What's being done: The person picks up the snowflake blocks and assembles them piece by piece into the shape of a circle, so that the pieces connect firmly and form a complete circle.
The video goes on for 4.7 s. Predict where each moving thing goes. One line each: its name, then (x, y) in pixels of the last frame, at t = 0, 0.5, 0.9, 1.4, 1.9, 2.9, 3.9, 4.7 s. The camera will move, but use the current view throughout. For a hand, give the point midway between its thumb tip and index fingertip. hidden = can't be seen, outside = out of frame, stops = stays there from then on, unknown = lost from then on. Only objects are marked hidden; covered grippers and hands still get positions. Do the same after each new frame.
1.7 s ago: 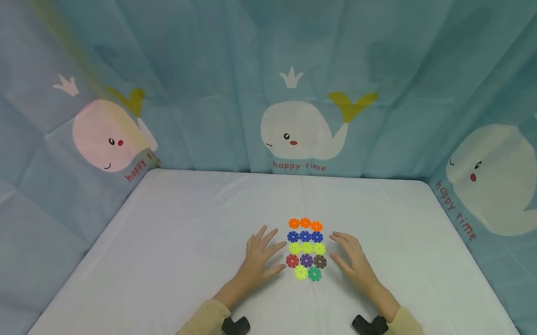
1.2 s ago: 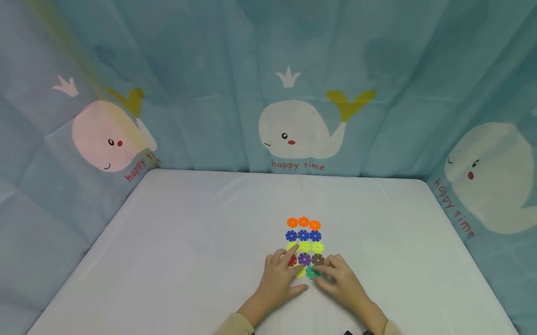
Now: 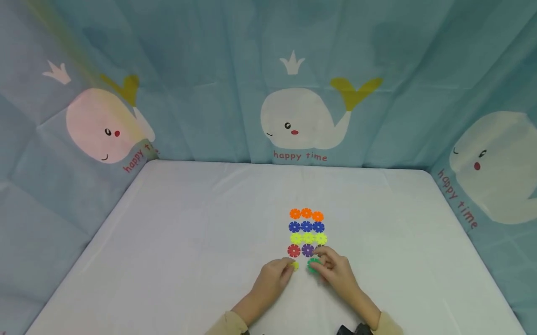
yellow snowflake block: (294, 266) (281, 253) (285, 257) (284, 258) (284, 258) (270, 255) stops
green snowflake block: (314, 265) (292, 252) (293, 255) (291, 255) (291, 255) (281, 251) stops
left hand: (288, 266) (279, 258) (282, 262) (282, 264) (282, 258) (277, 255) stops
right hand: (306, 264) (288, 249) stops

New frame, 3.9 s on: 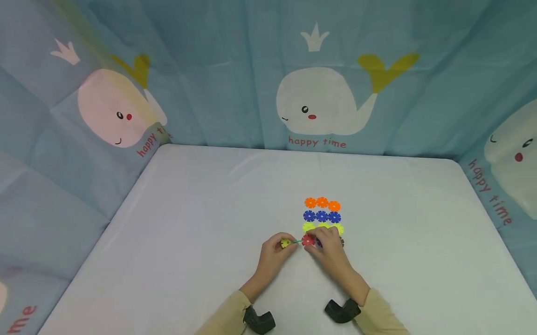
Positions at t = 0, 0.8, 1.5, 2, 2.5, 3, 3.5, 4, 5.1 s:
yellow snowflake block: (285, 243) (285, 243) (285, 247) (287, 249) (291, 255) (288, 259) stops
green snowflake block: (296, 242) (297, 241) (298, 246) (300, 249) (295, 246) (292, 249) stops
red snowflake block: (308, 240) (312, 241) (309, 244) (309, 247) (303, 239) (297, 239) (297, 239) (295, 238) (295, 242)
yellow snowflake block: (309, 227) (309, 227) (309, 227) (309, 227) (309, 227) (309, 228) (310, 231) (306, 233) (305, 239)

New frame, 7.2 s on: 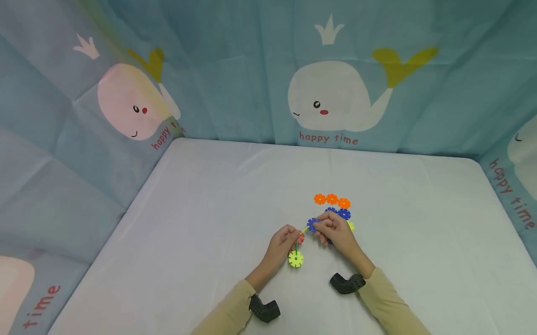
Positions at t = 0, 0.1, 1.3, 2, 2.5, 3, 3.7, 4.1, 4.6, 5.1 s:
yellow snowflake block: (295, 259) (295, 260) (298, 268) (301, 274) (301, 274) (302, 273) (302, 278) (307, 280) stops
green snowflake block: (296, 248) (296, 249) (297, 258) (299, 263) (298, 264) (298, 263) (299, 266) stops
red snowflake block: (300, 238) (300, 239) (297, 247) (296, 252) stops
yellow snowflake block: (304, 232) (304, 233) (300, 237) (300, 242) stops
blue snowflake block: (313, 224) (312, 226) (305, 229) (304, 233) stops
orange snowflake block: (320, 199) (320, 199) (320, 199) (320, 199) (315, 199) (310, 206) (315, 234) (314, 234) stops
purple snowflake block: hidden hidden hidden (330, 238) (330, 238) (330, 238) hidden hidden (331, 236) (324, 229)
right hand: (312, 226) (311, 228) (306, 228) (321, 215) (315, 199) (307, 207) (313, 236) (311, 235) (325, 238) (320, 228)

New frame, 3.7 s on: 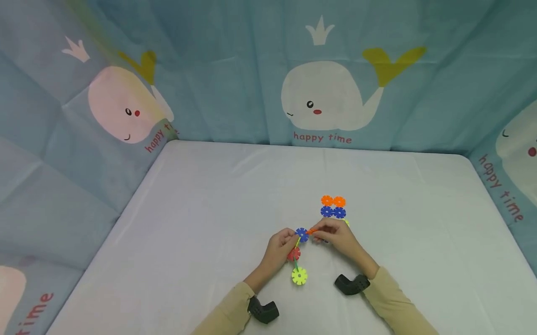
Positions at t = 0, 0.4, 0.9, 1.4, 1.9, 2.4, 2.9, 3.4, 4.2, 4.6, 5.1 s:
yellow snowflake block: (300, 276) (304, 279) (308, 274) (305, 275) (303, 277) (304, 280) (313, 282) (313, 287) stops
green snowflake block: (296, 265) (299, 269) (303, 264) (300, 266) (298, 267) (298, 271) (305, 277) (305, 281) stops
red snowflake block: (294, 254) (294, 258) (297, 254) (295, 254) (294, 255) (293, 260) (296, 269) (296, 272) stops
yellow snowflake block: (297, 244) (298, 246) (299, 243) (296, 243) (297, 244) (296, 248) (295, 258) (295, 261) (295, 263) stops
blue snowflake block: (301, 234) (300, 236) (299, 233) (300, 233) (301, 234) (299, 238) (296, 248) (296, 251) (295, 253) stops
orange snowflake block: (311, 233) (310, 232) (307, 227) (309, 228) (310, 230) (308, 234) (300, 238) (300, 240) (300, 242) stops
purple snowflake block: hidden hidden (327, 235) (320, 227) (319, 229) (314, 231) (305, 231) (305, 233) stops
yellow snowflake block: (327, 222) (327, 222) (327, 222) (327, 222) (327, 222) (327, 222) (327, 222) (327, 222) (329, 223) (319, 231) (314, 234)
right hand: (309, 235) (307, 234) (321, 237) (316, 227) (314, 227) (310, 229) (304, 229) (308, 232) (324, 225) (315, 234) (311, 240)

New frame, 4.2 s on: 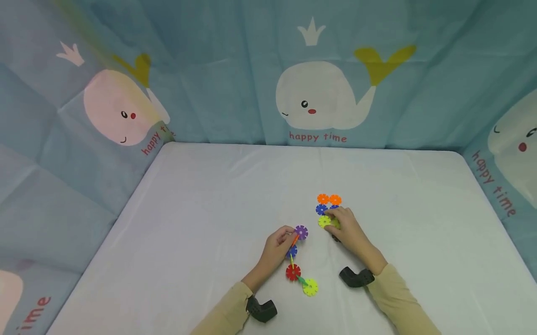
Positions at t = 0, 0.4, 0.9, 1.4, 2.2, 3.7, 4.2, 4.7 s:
yellow snowflake block: (325, 221) (315, 229) (310, 233) stops
blue snowflake block: (321, 209) (321, 209) (321, 209) (321, 209) (320, 211) (320, 230) (317, 231) (315, 233)
right hand: (320, 223) (311, 232) (306, 238) (305, 239) (317, 224) (316, 229) (313, 231) (310, 231)

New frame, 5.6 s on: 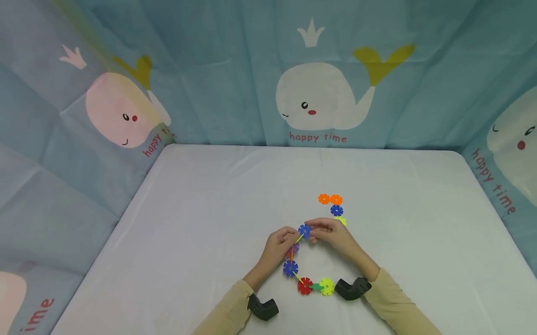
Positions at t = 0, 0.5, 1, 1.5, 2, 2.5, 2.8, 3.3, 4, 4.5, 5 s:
yellow snowflake block: (326, 287) (328, 288) (327, 288) (327, 288) (327, 290) (327, 290) (325, 289) (322, 292) (320, 296) (328, 297) (334, 283)
green snowflake block: (316, 287) (318, 289) (316, 289) (317, 287) (316, 290) (317, 290) (315, 290) (312, 292) (310, 296) (316, 297) (324, 286)
red snowflake block: (305, 286) (307, 289) (305, 287) (305, 287) (305, 289) (305, 290) (305, 290) (301, 292) (299, 295) (306, 296) (313, 288)
yellow snowflake block: (298, 278) (299, 281) (296, 280) (297, 280) (298, 281) (296, 283) (296, 283) (293, 284) (291, 287) (297, 289) (303, 282)
blue snowflake block: (290, 268) (291, 271) (289, 270) (289, 271) (290, 272) (289, 274) (288, 274) (286, 274) (284, 277) (288, 279) (294, 275)
orange snowflake block: (291, 256) (291, 260) (289, 259) (289, 258) (289, 260) (288, 262) (288, 262) (285, 262) (286, 265) (288, 267) (291, 264)
yellow snowflake block: (299, 238) (297, 240) (294, 239) (293, 238) (294, 240) (294, 242) (294, 243) (292, 243) (292, 245) (292, 247) (290, 243)
blue snowflake block: (305, 231) (301, 232) (299, 230) (298, 231) (299, 232) (300, 235) (299, 235) (299, 238) (300, 239) (298, 238) (293, 233)
orange snowflake block: (324, 199) (323, 199) (327, 203) (310, 228) (312, 230) (312, 233) (312, 233) (310, 236) (309, 238) (306, 235) (300, 227)
right hand: (304, 230) (315, 204) (320, 207) (308, 231) (307, 233) (308, 238) (307, 239) (306, 242) (305, 244) (306, 236) (335, 230)

